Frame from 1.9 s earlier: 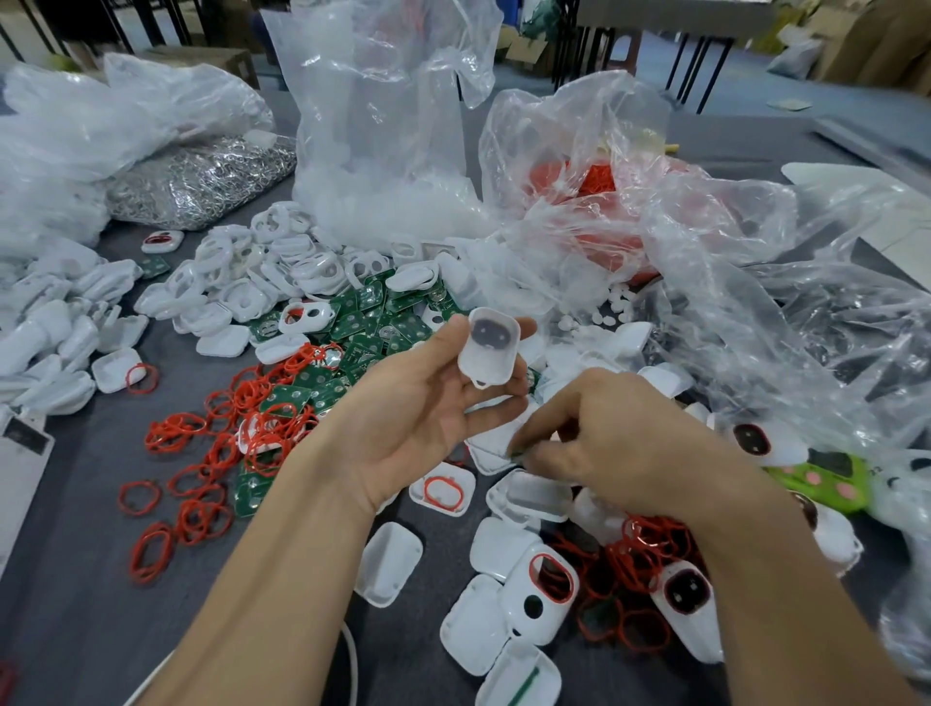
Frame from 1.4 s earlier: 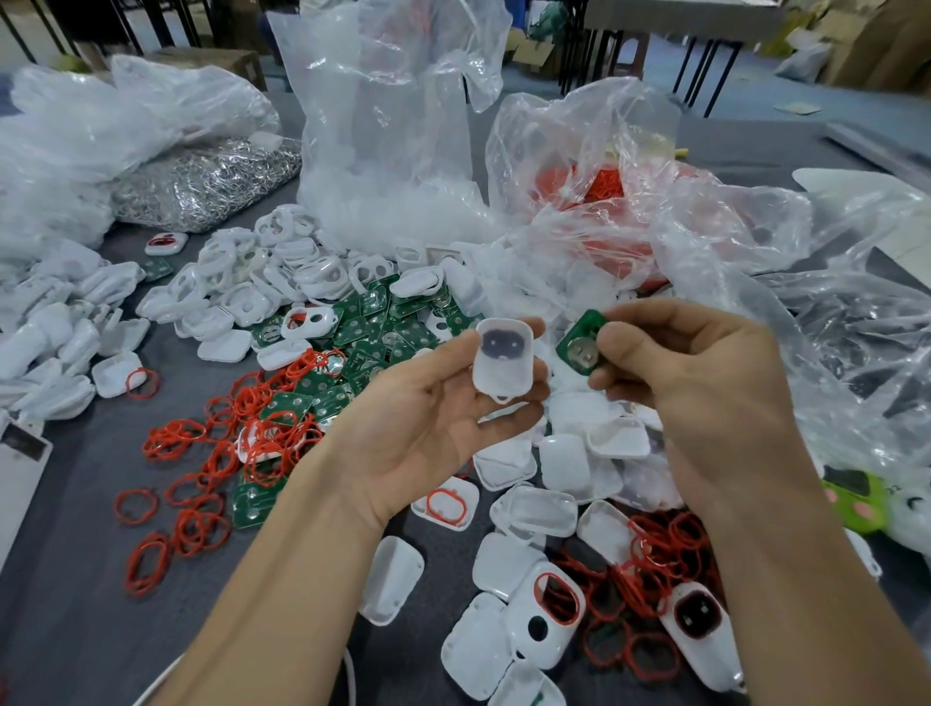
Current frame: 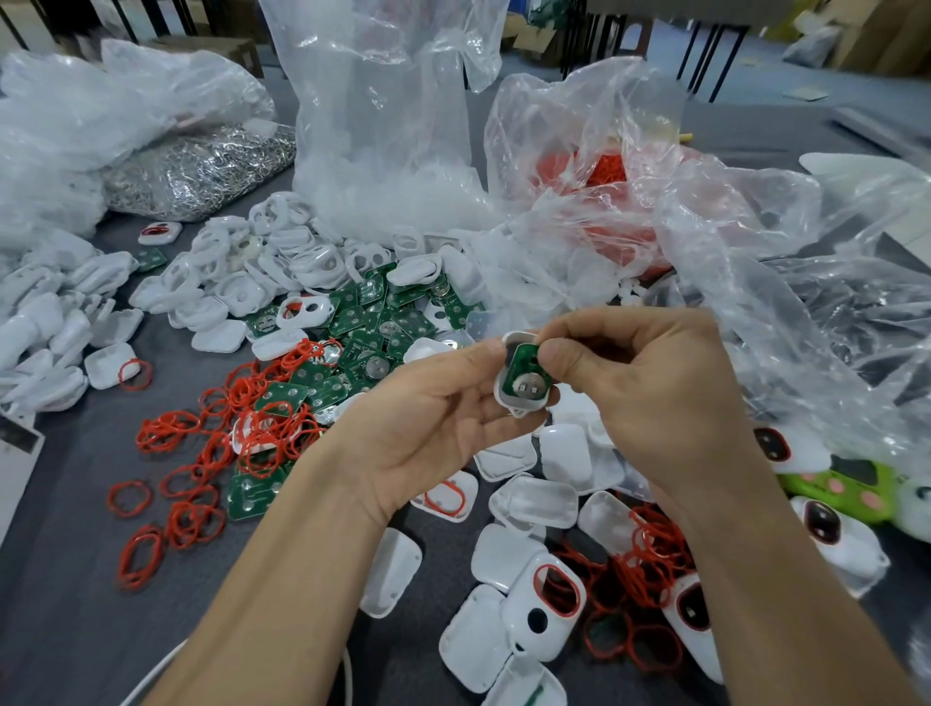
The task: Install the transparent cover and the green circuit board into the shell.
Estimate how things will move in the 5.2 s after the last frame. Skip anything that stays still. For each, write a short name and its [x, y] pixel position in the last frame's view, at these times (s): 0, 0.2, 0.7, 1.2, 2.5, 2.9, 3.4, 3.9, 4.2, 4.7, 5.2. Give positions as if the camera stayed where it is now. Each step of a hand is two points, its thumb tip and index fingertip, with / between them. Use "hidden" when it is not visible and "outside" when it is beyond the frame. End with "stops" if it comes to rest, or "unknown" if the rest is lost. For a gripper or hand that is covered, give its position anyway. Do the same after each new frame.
left hand: [507, 349]/[551, 348] [510, 349]/[554, 348] [517, 347]/[557, 334] [516, 352]/[555, 337] [501, 347]/[547, 332] [502, 345]/[549, 331] [540, 373]/[555, 343] [515, 369]/[550, 348] [515, 366]/[552, 346] [516, 372]/[547, 347] [512, 365]/[546, 343]
right hand: [534, 346]/[535, 332] [535, 342]/[541, 337] [537, 336]/[543, 323] [536, 336]/[537, 321] [558, 360]/[535, 321] [556, 356]/[537, 323] [543, 363]/[534, 332] [542, 360]/[533, 343] [549, 367]/[534, 344] [544, 386]/[522, 343] [552, 379]/[531, 342]

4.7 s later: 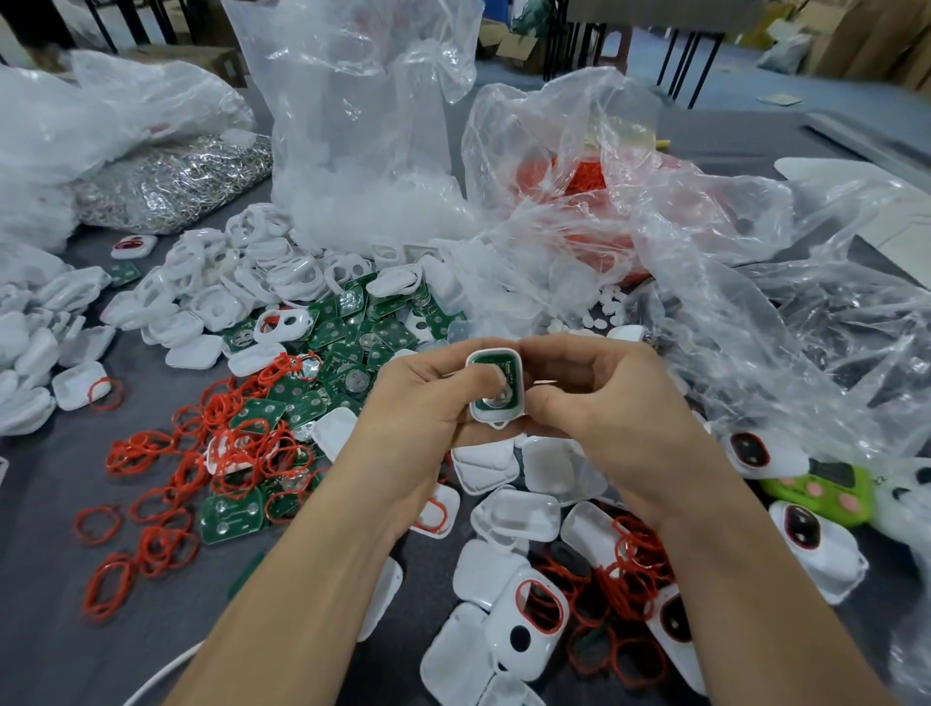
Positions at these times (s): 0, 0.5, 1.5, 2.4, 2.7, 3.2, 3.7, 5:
right hand: [524, 397]/[502, 355] [532, 390]/[510, 354] [518, 375]/[508, 367] [520, 361]/[508, 370] [541, 361]/[513, 356] [525, 375]/[514, 357] [520, 396]/[512, 345] [530, 362]/[513, 355]

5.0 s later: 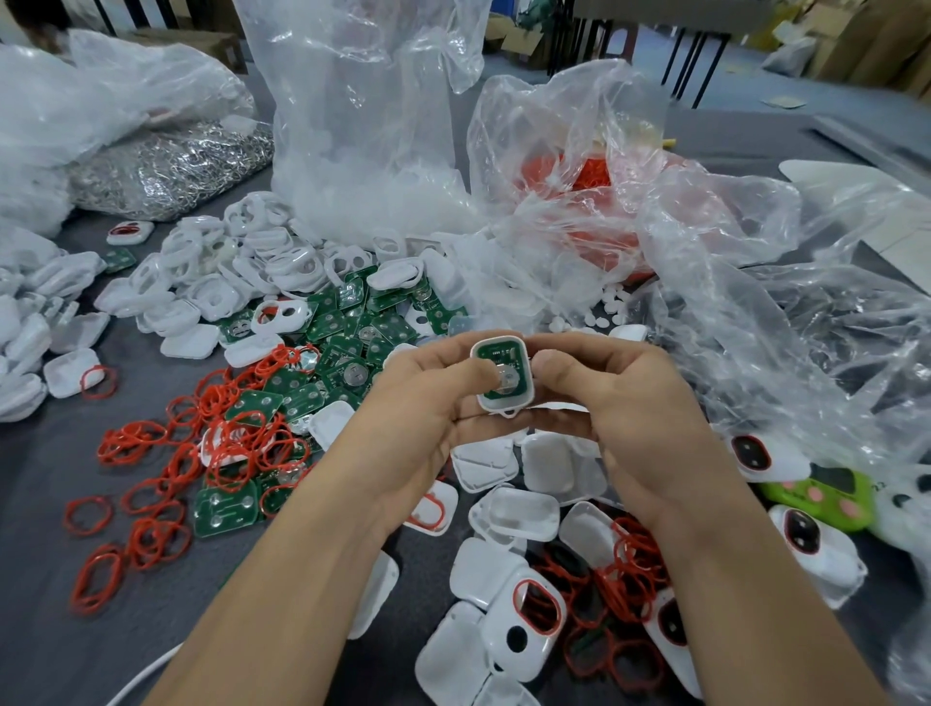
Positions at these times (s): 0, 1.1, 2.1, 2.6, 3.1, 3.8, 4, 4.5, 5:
white shell with dark window and loop: [502, 374] [506, 378] [509, 378] [512, 391] [510, 387] [517, 395] [503, 384] stops
left hand: [498, 379]/[523, 350] [501, 378]/[531, 356] [508, 380]/[537, 352] [507, 390]/[540, 360] [506, 387]/[537, 358] [510, 402]/[544, 365] [503, 389]/[522, 355] stops
right hand: [532, 360]/[515, 352] [520, 366]/[518, 351] [524, 363]/[522, 346] [516, 363]/[514, 356] [521, 355]/[510, 349] [517, 356]/[514, 365] [522, 382]/[507, 363] [502, 387]/[502, 361] [523, 367]/[504, 362]

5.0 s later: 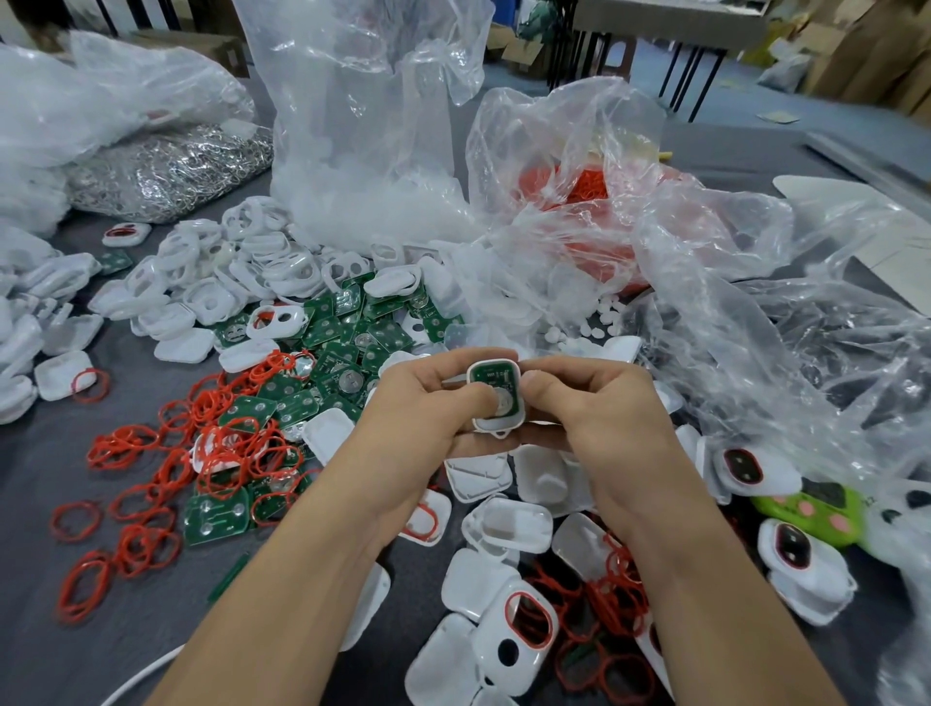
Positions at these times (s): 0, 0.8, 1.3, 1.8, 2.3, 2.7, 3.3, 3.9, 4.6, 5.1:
white shell with dark window and loop: [496, 396] [487, 399] [489, 403] [475, 392] [478, 396] [485, 407] [489, 409] stops
green circuit board with coin battery: [496, 390] [489, 393] [489, 398] [475, 389] [478, 393] [485, 403] [484, 405] [492, 404] hidden hidden
white plastic back cover: [540, 476] [540, 476] [540, 476] [540, 476] [543, 466] [523, 382] [501, 381] [516, 377] [498, 411] [495, 409]
left hand: [495, 401]/[518, 370] [494, 393]/[516, 372] [500, 396]/[521, 375] [475, 372]/[500, 367] [463, 373]/[500, 365] [461, 351]/[507, 377] [453, 332]/[518, 380] [454, 333]/[521, 376] [460, 336]/[520, 384] [490, 410]/[522, 387]
right hand: [518, 377]/[499, 373] [542, 368]/[523, 370] [542, 369]/[522, 371] [564, 391]/[557, 388] [533, 500]/[522, 435] [521, 416]/[517, 341] [496, 421]/[493, 355] [507, 410]/[515, 350] [497, 437]/[486, 370] [489, 436]/[480, 370]

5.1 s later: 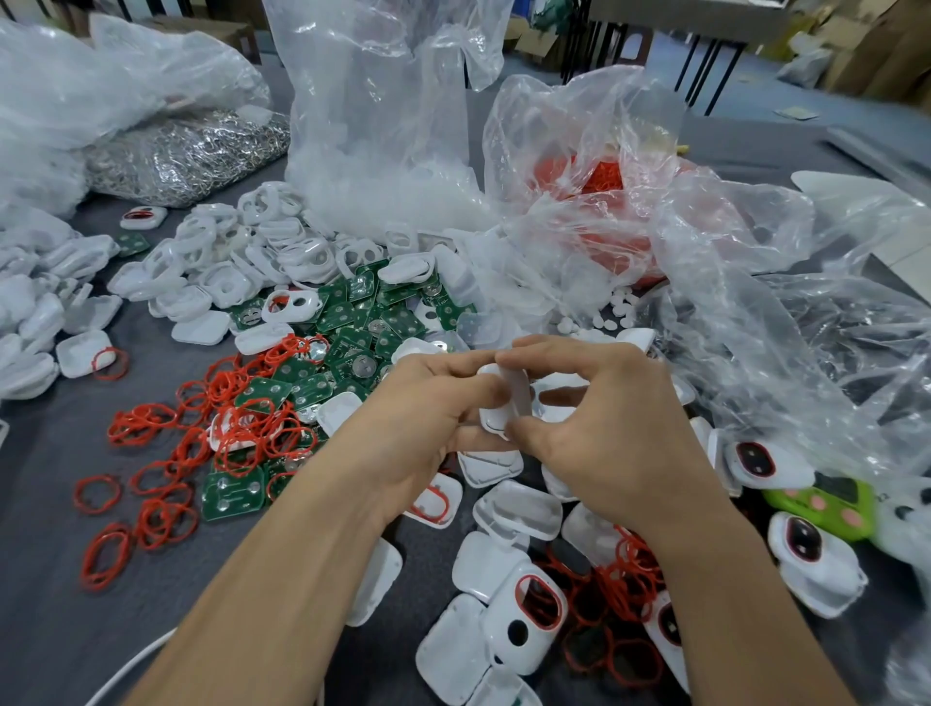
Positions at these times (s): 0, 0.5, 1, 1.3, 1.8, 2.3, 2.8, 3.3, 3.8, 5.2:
white shell with dark window and loop: [502, 402] [505, 389] [509, 387] [514, 392] [521, 377] [511, 385] [513, 377] [522, 362] [534, 380] [528, 373]
white plastic back cover: [506, 396] [504, 386] [509, 385] [513, 389] [521, 374] [511, 384] [512, 376] [522, 356] [534, 392] [530, 375]
left hand: [501, 398]/[533, 375] [502, 383]/[531, 353] [503, 359]/[511, 345] [510, 362]/[515, 349] [503, 369]/[515, 342] [501, 354]/[510, 339] [507, 352]/[508, 329] [508, 372]/[516, 341] [520, 373]/[522, 342] [538, 382]/[527, 351]
right hand: [500, 422]/[492, 357] [513, 369]/[498, 379] [508, 365]/[506, 348] [509, 373]/[510, 363] [528, 361]/[517, 359] [516, 368]/[505, 359] [525, 362]/[509, 352] [529, 363]/[520, 341] [529, 395]/[532, 367] [527, 381]/[536, 363]

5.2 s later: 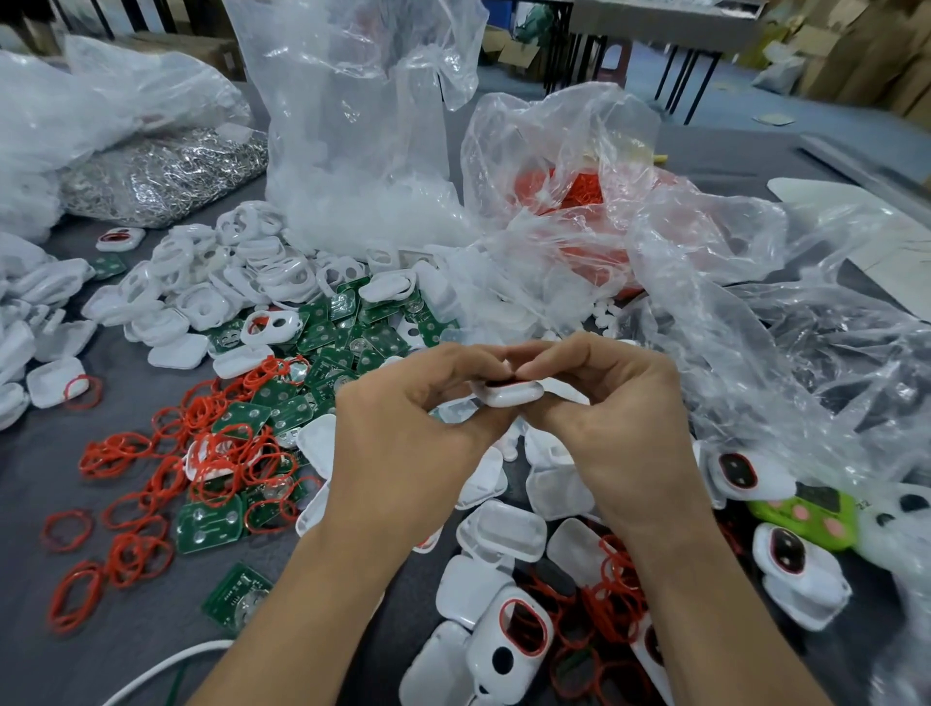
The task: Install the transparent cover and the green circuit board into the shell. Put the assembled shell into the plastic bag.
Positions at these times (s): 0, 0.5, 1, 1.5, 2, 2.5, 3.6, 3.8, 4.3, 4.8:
white shell with dark window and loop: [508, 393] [508, 374] [495, 366] [516, 360] [506, 393] [498, 393] [682, 667] [686, 679] stops
white plastic back cover: [509, 395] [507, 371] [495, 363] hidden hidden hidden hidden hidden hidden hidden
white shell with red-rimmed opening and round hole: [511, 645] [511, 645] [511, 645] [511, 645] [511, 645] [511, 645] [511, 645] [511, 645] [494, 597] [447, 502]
left hand: [518, 401]/[506, 370] [504, 393]/[509, 368] [496, 376]/[494, 359] [484, 366]/[469, 320] [500, 377]/[502, 357] [499, 377]/[508, 359] [617, 452]/[647, 440] [543, 453]/[573, 437] [526, 455]/[491, 384] [408, 386]/[440, 334]
right hand: [508, 400]/[515, 382] [511, 388]/[515, 357] [507, 383]/[512, 356] [530, 383]/[519, 356] [509, 372]/[494, 373] [496, 405]/[488, 375] outside/[657, 557] [688, 602]/[679, 505] [594, 377]/[568, 358] [565, 392]/[535, 377]

